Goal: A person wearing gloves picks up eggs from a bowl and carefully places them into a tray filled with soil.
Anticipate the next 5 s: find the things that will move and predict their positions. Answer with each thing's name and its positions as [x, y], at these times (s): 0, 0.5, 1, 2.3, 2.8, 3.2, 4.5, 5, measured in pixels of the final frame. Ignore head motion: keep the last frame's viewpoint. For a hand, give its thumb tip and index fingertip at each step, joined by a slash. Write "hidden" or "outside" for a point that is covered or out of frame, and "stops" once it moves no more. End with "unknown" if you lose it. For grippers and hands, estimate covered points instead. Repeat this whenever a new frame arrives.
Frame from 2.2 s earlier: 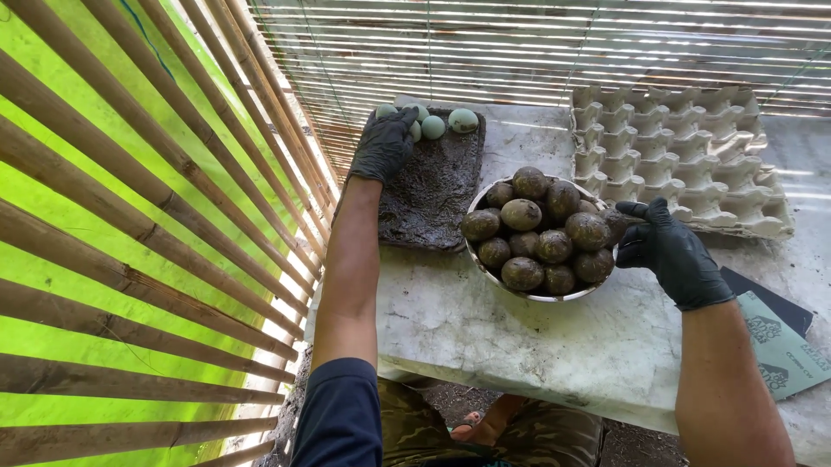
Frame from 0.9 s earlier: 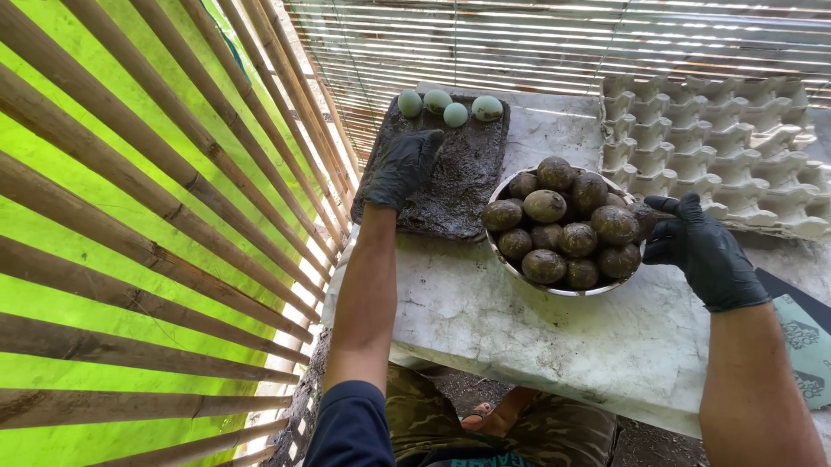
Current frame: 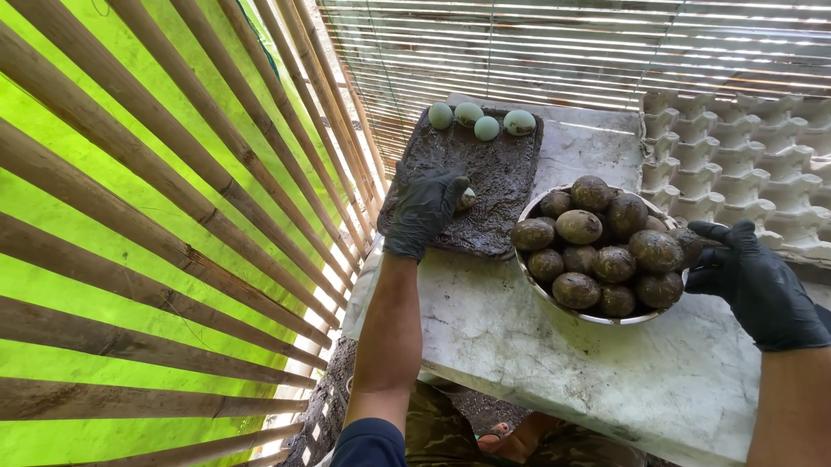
duck egg: [465, 197] [466, 204] [456, 193] [461, 187] [465, 181] [471, 160] [498, 184] [479, 190]
left hand: [463, 179]/[460, 198] [473, 208]/[471, 191] [439, 186]/[438, 154] [441, 166]/[435, 150] [451, 174]/[452, 169] [461, 142]/[461, 151] [503, 165]/[495, 189] [499, 183]/[460, 203]

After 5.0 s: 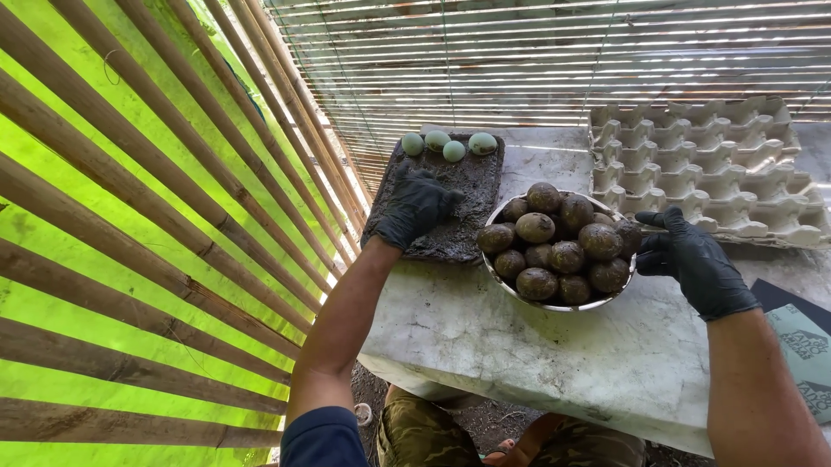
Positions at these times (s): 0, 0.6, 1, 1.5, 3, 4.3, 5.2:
duck egg: [448, 202] [429, 210] [416, 216] [429, 213] [410, 212] [426, 199] [442, 201]
left hand: [464, 194]/[433, 215] [462, 208]/[451, 214] [410, 227]/[415, 227] [439, 231]/[442, 217] [429, 232]/[409, 189] [420, 181]/[415, 190] [444, 201]/[432, 224]

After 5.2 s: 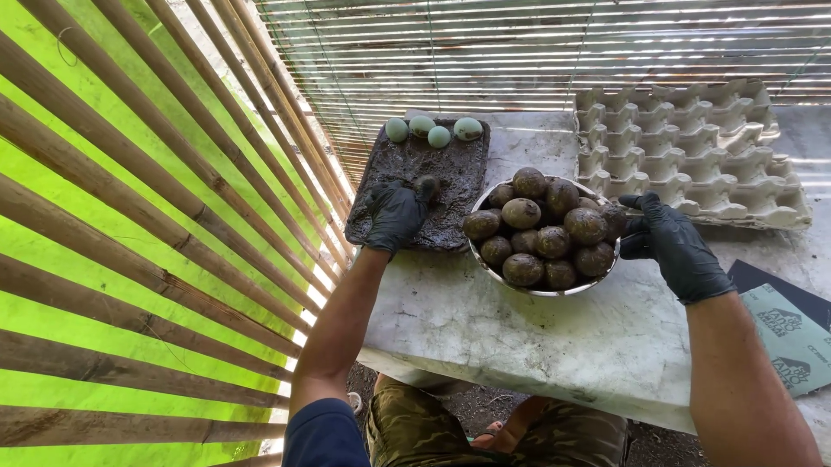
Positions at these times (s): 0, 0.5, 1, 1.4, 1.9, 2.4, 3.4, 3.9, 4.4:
duck egg: [427, 188] [446, 173] [445, 169] [444, 166] [452, 164] [464, 149] [432, 166] [417, 175] [414, 180]
left hand: [429, 188]/[417, 212] [454, 170]/[456, 174] [450, 169]/[437, 135] [436, 161]/[451, 144] [435, 158]/[448, 155] [452, 131]/[460, 130] [480, 160]/[454, 168] [407, 162]/[403, 170] [424, 165]/[397, 187]

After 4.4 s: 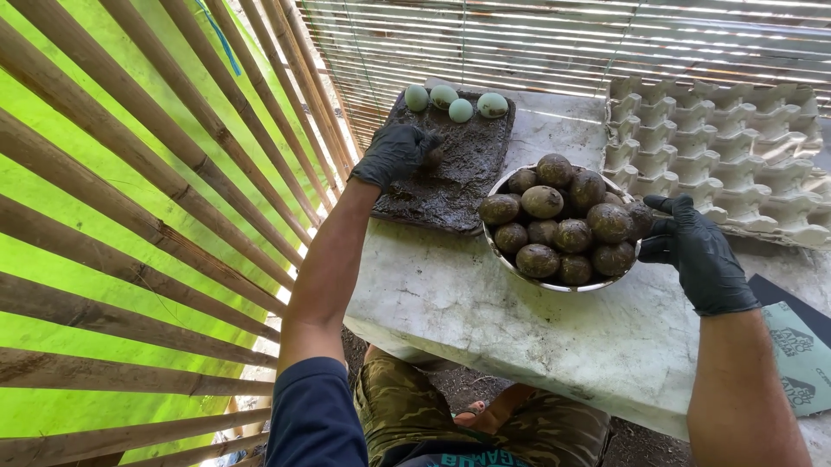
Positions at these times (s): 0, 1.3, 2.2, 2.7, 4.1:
duck egg: [432, 153] hidden [425, 168] [420, 162] [410, 158]
left hand: [445, 138]/[413, 158] [451, 191]/[473, 183] [418, 169]/[424, 154] [434, 203]/[441, 171] [479, 196]/[480, 134]

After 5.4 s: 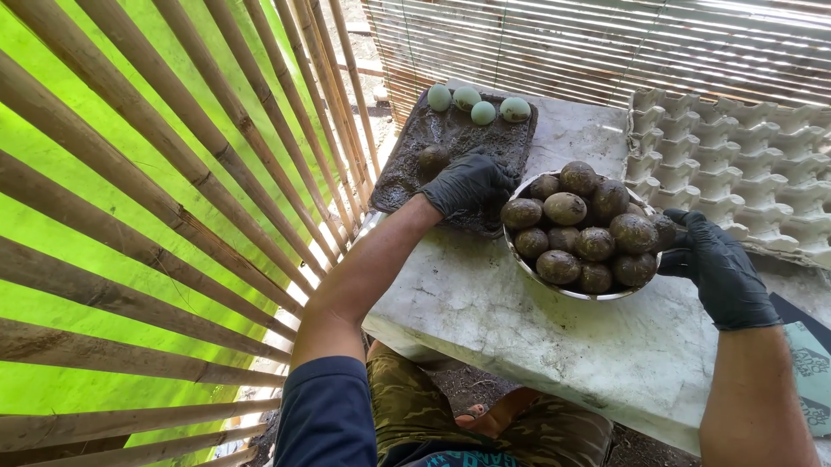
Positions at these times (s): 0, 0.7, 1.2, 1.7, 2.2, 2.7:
left hand: [505, 187]/[513, 192] [483, 176]/[482, 185] [498, 168]/[506, 171] [470, 186]/[466, 191] [475, 220]/[493, 209] [464, 204]/[478, 197]

